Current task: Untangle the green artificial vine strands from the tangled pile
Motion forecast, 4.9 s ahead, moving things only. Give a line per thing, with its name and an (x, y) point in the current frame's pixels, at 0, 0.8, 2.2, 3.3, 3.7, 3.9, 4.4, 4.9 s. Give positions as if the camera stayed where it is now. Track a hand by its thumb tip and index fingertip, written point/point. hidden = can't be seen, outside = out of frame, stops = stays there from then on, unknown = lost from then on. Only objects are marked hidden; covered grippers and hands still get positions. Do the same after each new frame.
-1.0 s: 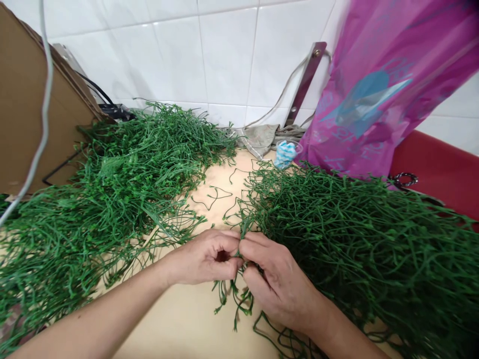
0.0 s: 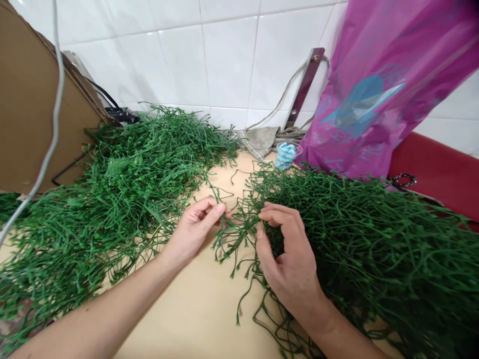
green artificial vine strand bunch: (234, 227) (242, 243) (240, 240) (237, 240) (231, 228) (231, 223) (232, 229) (233, 235)
left hand: (226, 206)/(224, 217) (247, 234)/(244, 226) (243, 230)/(239, 231) (241, 224)/(240, 226) (221, 200)/(225, 199) (212, 194)/(217, 193) (211, 192)/(226, 193) (238, 225)/(244, 221)
right hand: (263, 230)/(257, 219) (255, 228)/(250, 231) (251, 232)/(246, 234) (248, 236)/(242, 241) (265, 220)/(252, 230) (275, 222)/(265, 215) (253, 228)/(245, 228) (246, 225)/(250, 228)

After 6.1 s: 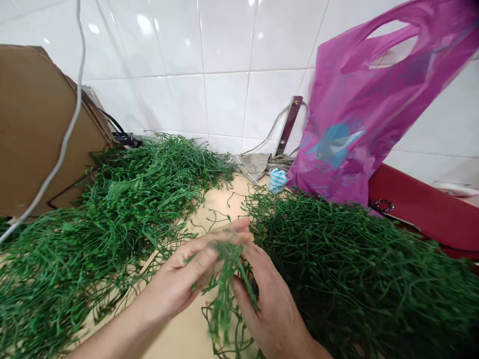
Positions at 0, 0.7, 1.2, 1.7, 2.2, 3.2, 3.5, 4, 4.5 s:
green artificial vine strand bunch: (228, 271) (232, 244) (245, 254) (245, 253) (243, 261) (241, 258) (238, 253) stops
left hand: (221, 245)/(242, 243) (218, 234)/(233, 233) (241, 264)/(237, 236) (240, 258)/(238, 238) (243, 260)/(234, 268) (244, 253)/(228, 264) (242, 252)/(234, 260) (239, 252)/(236, 256) (239, 255)/(236, 258)
right hand: (236, 273)/(229, 242) (245, 260)/(259, 217) (252, 252)/(243, 255) (254, 256)/(249, 261) (256, 266)/(248, 271) (256, 251)/(245, 257) (256, 243)/(242, 246) (250, 258)/(243, 260) (247, 261)/(242, 266)

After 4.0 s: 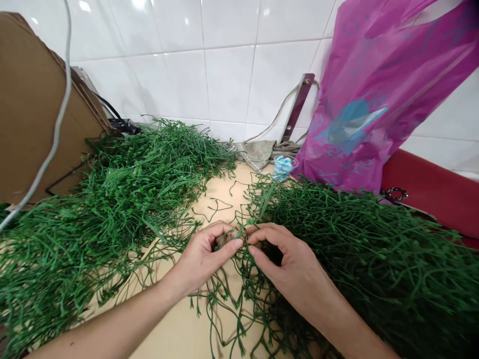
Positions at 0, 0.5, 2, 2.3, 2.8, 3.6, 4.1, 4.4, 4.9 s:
green artificial vine strand bunch: (242, 239) (245, 239) (241, 237) (245, 238) (254, 256) (229, 238) (244, 241) (250, 239) (282, 283)
left hand: (243, 239)/(239, 244) (242, 243)/(239, 246) (242, 238)/(237, 246) (245, 244)/(235, 256) (258, 258)/(243, 266) (234, 229)/(230, 236) (245, 248)/(237, 248) (249, 251)/(239, 260) (267, 291)/(255, 293)
right hand: (254, 245)/(246, 247) (251, 248)/(245, 253) (247, 244)/(242, 246) (254, 246)/(248, 247) (272, 229)/(264, 234) (253, 246)/(249, 254) (254, 248)/(247, 247) (256, 249)/(255, 255) (267, 233)/(271, 234)

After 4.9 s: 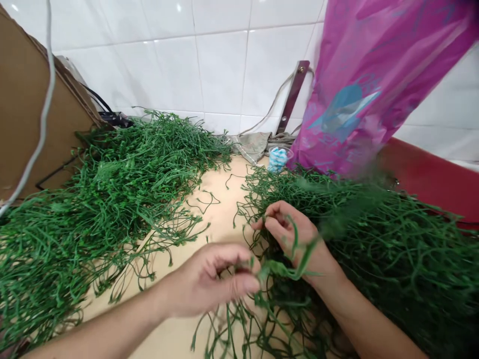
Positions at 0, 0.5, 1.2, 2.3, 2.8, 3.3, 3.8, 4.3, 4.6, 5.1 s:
green artificial vine strand bunch: (273, 267) (214, 219) (222, 234) (227, 235) (239, 227) (237, 217) (242, 232) (239, 229) (238, 251) (234, 229)
left hand: (259, 275)/(247, 278) (228, 218)/(227, 227) (242, 240)/(235, 241) (240, 253)/(243, 211) (236, 240)/(241, 215) (231, 228)/(230, 209) (240, 239)/(241, 237) (241, 239)/(232, 240) (242, 243)/(237, 245) (240, 238)/(236, 241)
right hand: (261, 222)/(265, 223) (262, 215)/(262, 213) (249, 232)/(243, 234) (285, 215)/(269, 199) (250, 232)/(241, 235) (253, 229)/(238, 227) (252, 235)/(249, 243) (245, 241)/(253, 245) (250, 241)/(248, 243) (254, 233)/(245, 250)

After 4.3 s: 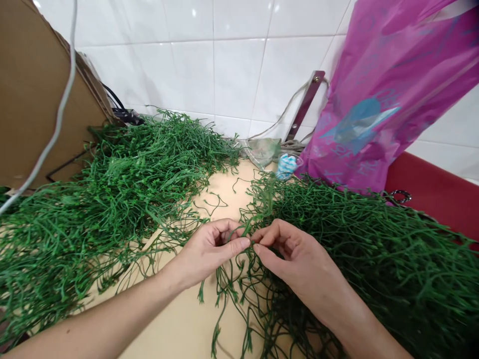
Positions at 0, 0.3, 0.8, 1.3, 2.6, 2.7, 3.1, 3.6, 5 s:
green artificial vine strand bunch: (249, 233) (247, 256) (244, 233) (257, 248) (236, 217) (234, 216) (241, 226) (238, 219) (234, 218)
left hand: (252, 244)/(242, 245) (253, 248)/(247, 250) (250, 243)/(245, 246) (256, 239)/(251, 243) (240, 217)/(235, 226) (239, 216)/(234, 224) (250, 229)/(241, 233) (241, 221)/(238, 226) (235, 208)/(244, 212)
right hand: (256, 246)/(264, 251) (260, 247)/(258, 249) (265, 239)/(255, 255) (267, 233)/(255, 242) (266, 242)/(267, 251) (271, 232)/(264, 238) (249, 238)/(248, 236) (252, 239)/(234, 234) (248, 241)/(240, 228)

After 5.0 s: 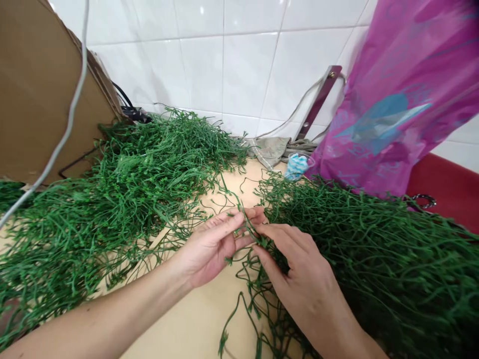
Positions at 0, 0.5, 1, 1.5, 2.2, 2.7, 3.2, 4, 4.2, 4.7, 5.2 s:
green artificial vine strand bunch: (244, 219) (267, 241) (259, 236) (256, 227) (254, 242) (247, 229) (250, 229) (251, 220) (252, 220) (242, 218) (253, 224)
left hand: (245, 210)/(255, 214) (249, 218)/(262, 216) (254, 224)/(250, 231) (257, 228)/(250, 227) (253, 249)/(249, 243) (253, 242)/(249, 239) (257, 250)/(248, 242) (250, 236)/(243, 242) (253, 236)/(247, 239) (248, 225)/(242, 227) (259, 240)/(253, 245)
right hand: (258, 244)/(251, 230) (270, 230)/(263, 232) (271, 230)/(268, 237) (280, 230)/(274, 225) (263, 251)/(258, 251) (293, 238)/(284, 224) (265, 246)/(254, 243) (270, 238)/(259, 235) (269, 237)/(258, 232) (264, 246)/(261, 258) (266, 244)/(262, 252)

